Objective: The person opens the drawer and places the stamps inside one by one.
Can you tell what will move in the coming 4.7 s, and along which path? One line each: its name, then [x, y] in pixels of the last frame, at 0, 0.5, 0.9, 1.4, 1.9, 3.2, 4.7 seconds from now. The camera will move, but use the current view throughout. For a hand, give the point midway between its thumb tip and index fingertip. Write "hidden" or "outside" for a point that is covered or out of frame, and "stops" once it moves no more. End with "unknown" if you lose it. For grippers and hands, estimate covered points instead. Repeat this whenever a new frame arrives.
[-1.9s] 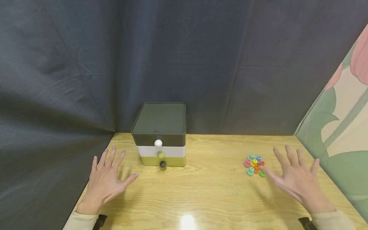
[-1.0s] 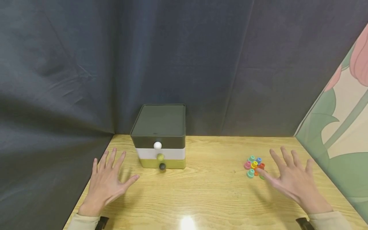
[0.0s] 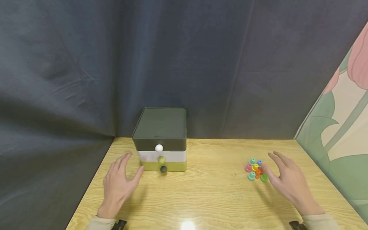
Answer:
dark gray drawer with white knob: [160, 145] [160, 145] [160, 145] [160, 145] [160, 145] [158, 153] [157, 159]
left hand: [141, 161] [145, 158] [151, 153] [160, 150] [164, 150] [161, 163] [131, 154]
right hand: [269, 159] [269, 161] [268, 164] [267, 165] [265, 166] [265, 168] [268, 169]

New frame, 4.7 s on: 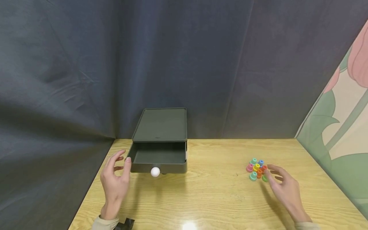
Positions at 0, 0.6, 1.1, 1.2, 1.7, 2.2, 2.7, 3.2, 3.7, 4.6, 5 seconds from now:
bright green stamp: [265, 178] [265, 178] [266, 176] [266, 176] [266, 176] [266, 170] [259, 165] [252, 158] [241, 152] [220, 147] [212, 145]
right hand: [270, 169] [271, 173] [271, 174] [271, 173] [272, 174] [272, 168] [265, 162] [257, 155] [246, 149] [225, 144] [217, 143]

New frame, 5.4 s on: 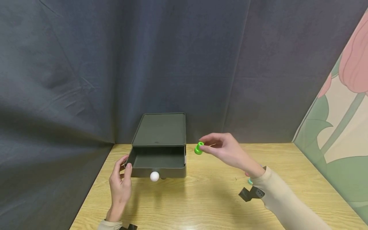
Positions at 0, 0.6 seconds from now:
bright green stamp: [199, 148] [178, 146]
right hand: [204, 147] [184, 145]

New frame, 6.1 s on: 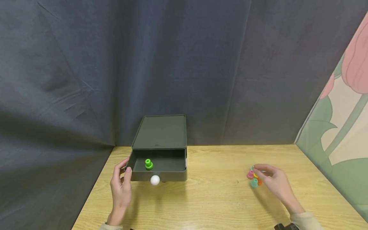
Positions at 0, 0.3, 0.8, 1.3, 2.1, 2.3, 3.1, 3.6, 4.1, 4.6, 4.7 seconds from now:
turquoise stamp: [254, 183] [254, 183] [254, 183] [254, 184] [253, 184] [252, 183] [250, 175] [248, 171] [244, 168] [237, 163] [236, 162]
right hand: [257, 169] [258, 175] [258, 179] [259, 181] [258, 182] [259, 180] [255, 171] [252, 166] [248, 163] [242, 158] [241, 158]

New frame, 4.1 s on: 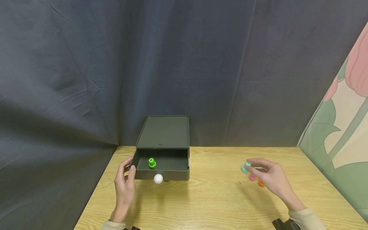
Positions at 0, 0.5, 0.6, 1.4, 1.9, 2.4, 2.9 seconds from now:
turquoise stamp: [246, 168] [239, 163] [238, 162] [224, 157] [213, 154] [203, 150] [193, 148]
right hand: [251, 164] [244, 159] [243, 158] [228, 154] [217, 153] [207, 148] [197, 146]

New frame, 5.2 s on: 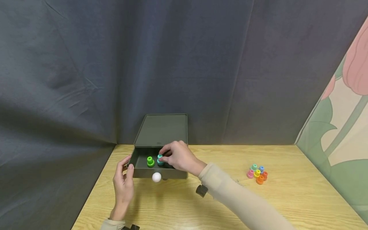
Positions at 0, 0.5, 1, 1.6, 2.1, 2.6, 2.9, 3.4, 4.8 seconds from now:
left hand: [135, 160] [135, 160] [135, 160] [135, 161] [135, 161] [135, 161] [136, 161] [136, 161] [160, 178]
right hand: [163, 158] [163, 160] [163, 159] [177, 152] [193, 154] [215, 158] [232, 164] [256, 172] [271, 175]

